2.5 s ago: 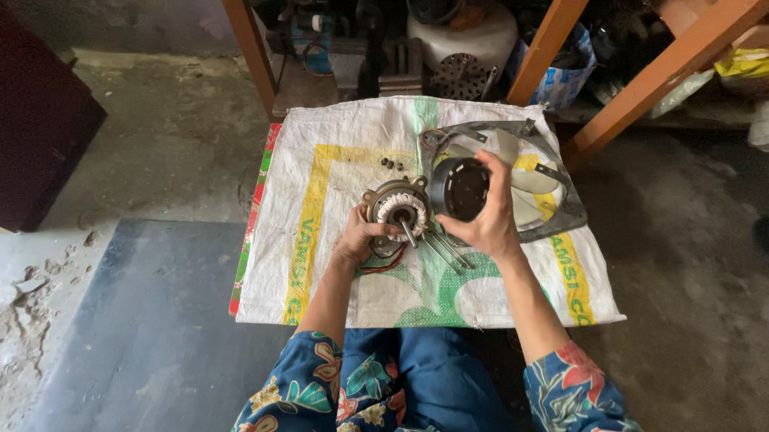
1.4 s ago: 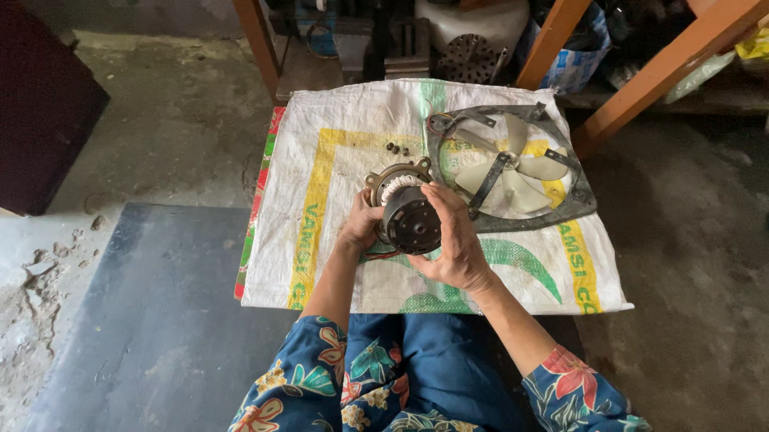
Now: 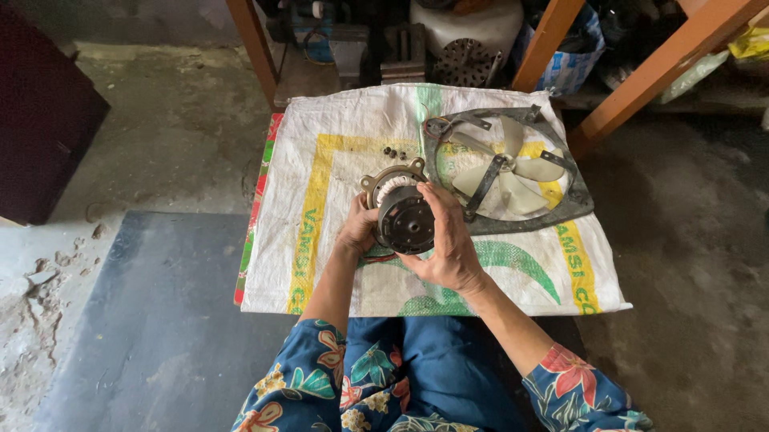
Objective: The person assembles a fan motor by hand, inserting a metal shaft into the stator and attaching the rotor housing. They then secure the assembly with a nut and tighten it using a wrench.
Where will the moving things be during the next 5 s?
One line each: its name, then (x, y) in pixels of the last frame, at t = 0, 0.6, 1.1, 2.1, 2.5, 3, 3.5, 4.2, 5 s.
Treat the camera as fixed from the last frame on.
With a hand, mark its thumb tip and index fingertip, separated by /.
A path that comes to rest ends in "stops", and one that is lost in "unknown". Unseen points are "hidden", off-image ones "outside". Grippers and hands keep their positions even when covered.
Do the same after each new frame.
black round motor end cover: (407, 221) (404, 212) (405, 210) (407, 209) (405, 208) (404, 207) (402, 206) (409, 201) (427, 195)
right hand: (399, 248)/(425, 189) (391, 239)/(422, 177) (395, 236)/(420, 173) (398, 235)/(412, 171) (391, 236)/(416, 170) (393, 235)/(414, 170) (385, 233)/(421, 172) (388, 226)/(430, 168) (424, 223)/(429, 164)

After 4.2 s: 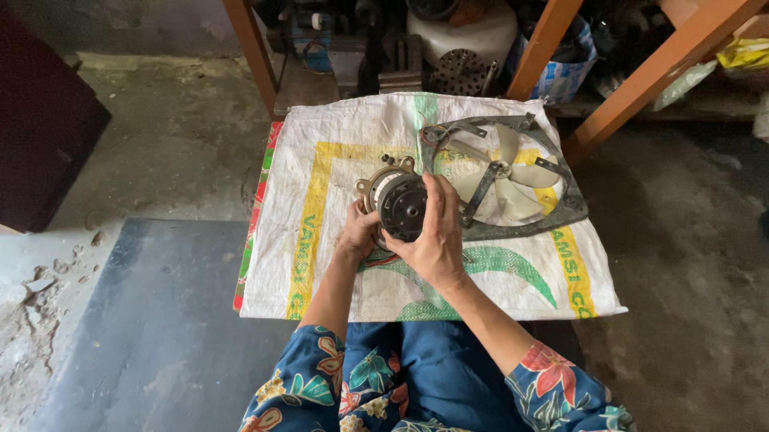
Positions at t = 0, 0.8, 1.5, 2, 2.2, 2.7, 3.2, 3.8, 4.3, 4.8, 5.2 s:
black round motor end cover: (406, 206) (425, 200) (429, 194) (427, 194) (426, 196) (428, 196) (427, 194) (426, 192) (427, 194) (425, 194) (415, 191)
left hand: (391, 209)/(390, 193) (397, 203)/(380, 191) (401, 205)/(353, 173) (401, 205)/(389, 170) (400, 210)/(403, 186) (398, 201)/(403, 187) (403, 202)/(404, 189) (401, 202)/(403, 189) (402, 199)/(402, 188) (400, 205)/(403, 187) (395, 199)/(397, 181)
right hand: (386, 231)/(426, 173) (422, 228)/(425, 169) (424, 227)/(424, 165) (425, 228)/(423, 168) (425, 227)/(420, 168) (416, 228)/(425, 165) (409, 225)/(431, 162) (433, 231)/(422, 169) (414, 222)/(428, 158) (413, 202)/(441, 173) (416, 237)/(438, 151)

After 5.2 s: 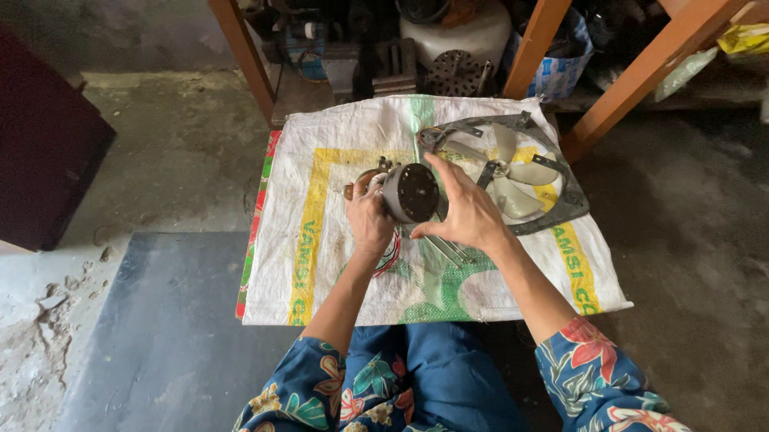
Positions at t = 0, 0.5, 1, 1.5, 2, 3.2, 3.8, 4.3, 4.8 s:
black round motor end cover: (411, 193) (399, 189) (375, 180) (374, 179) (373, 182) (371, 191) (369, 192) (378, 193) (378, 192)
motor stator assembly with shaft and wires: (375, 194) (369, 197) (370, 204) stops
left hand: (391, 202)/(392, 184) (380, 200)/(382, 185) (375, 204)/(373, 193) (364, 207)/(371, 192) (367, 206)/(350, 178) (396, 224)/(346, 165) (330, 183)/(340, 201) (343, 188)/(349, 187) (345, 196)/(323, 181)
right hand: (412, 239)/(431, 153) (393, 223)/(410, 154) (372, 214)/(392, 151) (407, 192)/(392, 189) (401, 199)/(392, 186) (404, 201)/(403, 179) (401, 201)/(400, 185) (401, 209)/(397, 194) (405, 213)/(400, 192)

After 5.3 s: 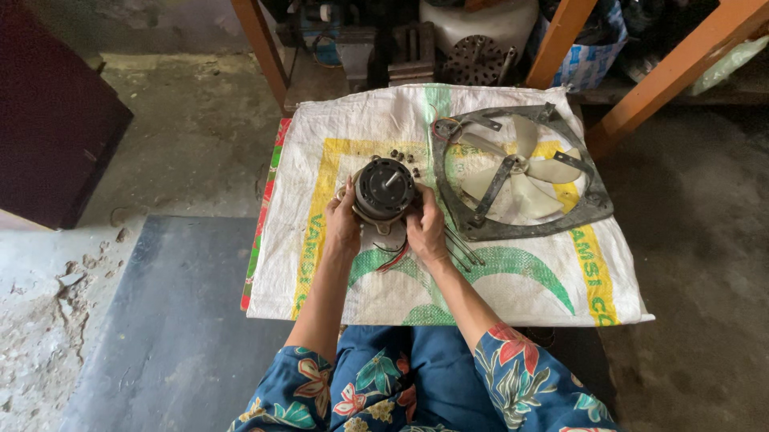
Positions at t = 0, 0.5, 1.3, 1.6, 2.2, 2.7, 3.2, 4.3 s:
right hand: (412, 214)/(408, 190) (414, 213)/(409, 190) (398, 218)/(388, 155) (388, 227)/(394, 156) (397, 217)/(381, 155) (393, 223)/(375, 159) (393, 223)/(374, 161) (393, 226)/(358, 176)

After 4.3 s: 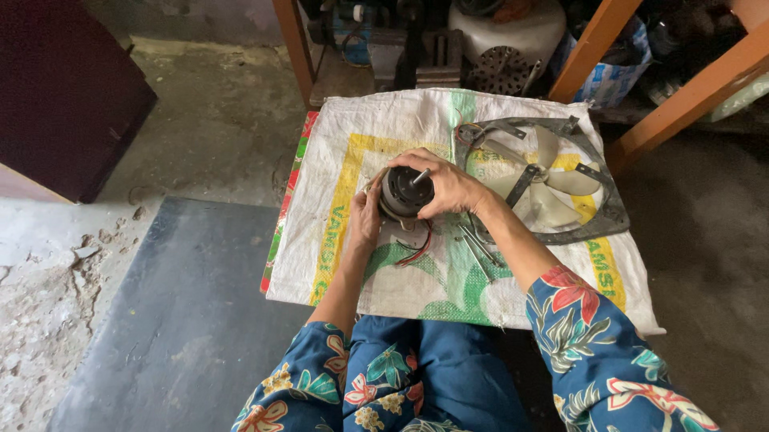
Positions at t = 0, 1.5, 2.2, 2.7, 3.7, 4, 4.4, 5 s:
black round motor end cover: (407, 188) (407, 186) (406, 185) (407, 183) (440, 198) (447, 201) (438, 202) (435, 200)
motor stator assembly with shaft and wires: (398, 202) (396, 199) (396, 198) (397, 198) (416, 193) (418, 192) (408, 196) (405, 198)
left hand: (375, 184)/(385, 175) (375, 183)/(384, 172) (374, 184)/(385, 173) (376, 184)/(387, 172) (416, 188)/(408, 166) (420, 196)/(398, 168) (372, 184)/(403, 177) (396, 187)/(392, 179)
right hand: (420, 217)/(390, 165) (417, 221)/(396, 153) (400, 215)/(411, 151) (395, 211)/(416, 151) (459, 204)/(465, 202) (468, 205)/(471, 200) (464, 206)/(466, 200) (456, 203)/(460, 200)

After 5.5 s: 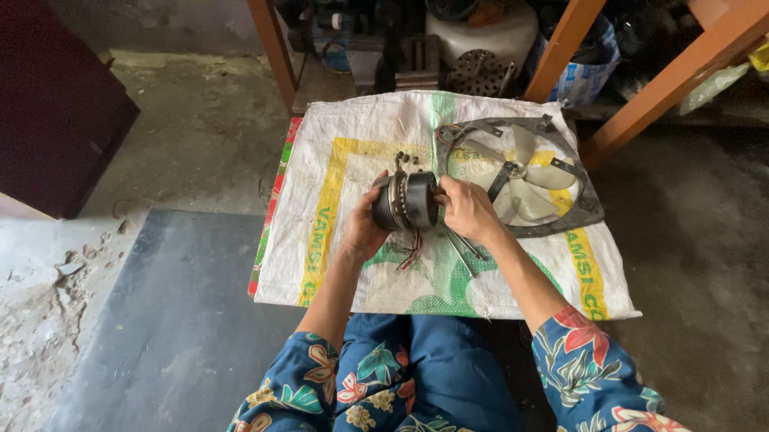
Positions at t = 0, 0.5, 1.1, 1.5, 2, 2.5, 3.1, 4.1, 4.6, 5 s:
black round motor end cover: (421, 200) (405, 202) (401, 198) (402, 196) (406, 194) (401, 194) (393, 193) (374, 196) (381, 194) (381, 195)
motor stator assembly with shaft and wires: (392, 202) (380, 202) (375, 202) (375, 199) (379, 200) (374, 199) (372, 200) (369, 207) stops
left hand: (375, 189)/(386, 171) (368, 191)/(383, 177) (361, 189)/(379, 180) (362, 190)/(380, 179) (369, 189)/(385, 176) (365, 188)/(382, 177) (352, 188)/(376, 176) (337, 192)/(382, 184) (339, 193)/(377, 184) (344, 190)/(382, 184)
right hand: (451, 198)/(449, 193) (421, 201)/(425, 197) (388, 223)/(437, 163) (383, 224)/(418, 168) (388, 214)/(417, 166) (383, 213)/(415, 164) (388, 229)/(424, 161) (399, 212)/(425, 165) (369, 233)/(412, 168) (374, 230)/(407, 165)

